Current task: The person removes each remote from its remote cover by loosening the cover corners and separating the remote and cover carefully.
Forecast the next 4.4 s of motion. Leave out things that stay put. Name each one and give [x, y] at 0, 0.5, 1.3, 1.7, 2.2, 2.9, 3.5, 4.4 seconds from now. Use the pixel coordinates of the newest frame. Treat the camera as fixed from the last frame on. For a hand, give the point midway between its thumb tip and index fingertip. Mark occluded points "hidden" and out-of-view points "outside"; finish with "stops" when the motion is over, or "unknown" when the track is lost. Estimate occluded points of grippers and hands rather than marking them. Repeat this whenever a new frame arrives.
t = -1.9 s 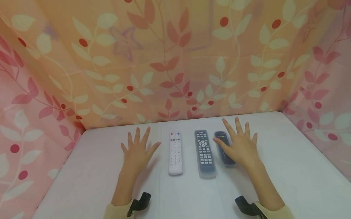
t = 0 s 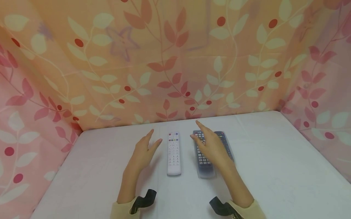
white remote in a translucent cover: [174, 154] [174, 154] [174, 154] [174, 154] [174, 153] [175, 152] [175, 150] [176, 146]
left hand: [155, 136] [158, 140] [163, 146] [165, 149] [167, 151] [168, 150] [169, 147] [170, 144]
right hand: [193, 129] [186, 135] [179, 147] [177, 151] [177, 153] [178, 152] [180, 148] [182, 144]

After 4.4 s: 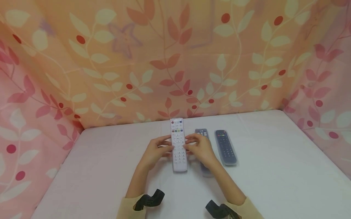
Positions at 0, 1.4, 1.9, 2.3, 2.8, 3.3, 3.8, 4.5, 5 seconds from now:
white remote in a translucent cover: [178, 145] [179, 139] [178, 138] [178, 136] [178, 137] [178, 139] [178, 140] [177, 142] [177, 144]
left hand: [172, 142] [170, 135] [171, 133] [171, 134] [172, 136] [173, 137] [173, 138] [171, 137] [170, 136]
right hand: [184, 143] [184, 137] [184, 134] [184, 133] [184, 133] [183, 135] [181, 136] stops

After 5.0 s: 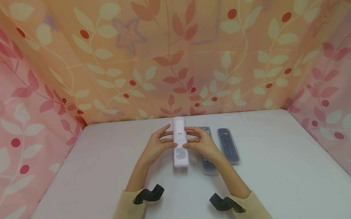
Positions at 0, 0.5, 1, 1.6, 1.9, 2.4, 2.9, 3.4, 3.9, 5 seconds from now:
left hand: [172, 134] [174, 135] [174, 135] [173, 132] [173, 130] [174, 130] [173, 128] [173, 125] stops
right hand: [183, 137] [184, 134] [185, 129] [184, 125] [184, 126] [184, 126] [183, 123] [180, 123] stops

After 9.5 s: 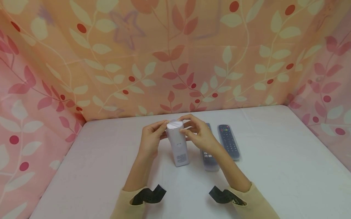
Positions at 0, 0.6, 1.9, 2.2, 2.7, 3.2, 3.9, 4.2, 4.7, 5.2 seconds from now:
left hand: [168, 123] [170, 122] [173, 125] [173, 125] [174, 127] [175, 128] [176, 128] [176, 127] [174, 125] [173, 126]
right hand: [178, 126] [179, 125] [183, 123] stops

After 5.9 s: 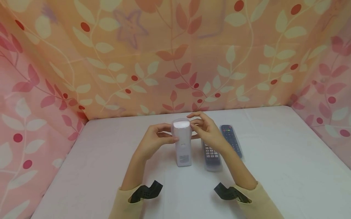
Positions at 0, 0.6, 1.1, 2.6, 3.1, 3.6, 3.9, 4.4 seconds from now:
left hand: [176, 133] [173, 129] [175, 137] [177, 141] [176, 142] stops
right hand: [189, 122] [189, 123] [188, 128] [185, 140] [185, 141] [185, 142] stops

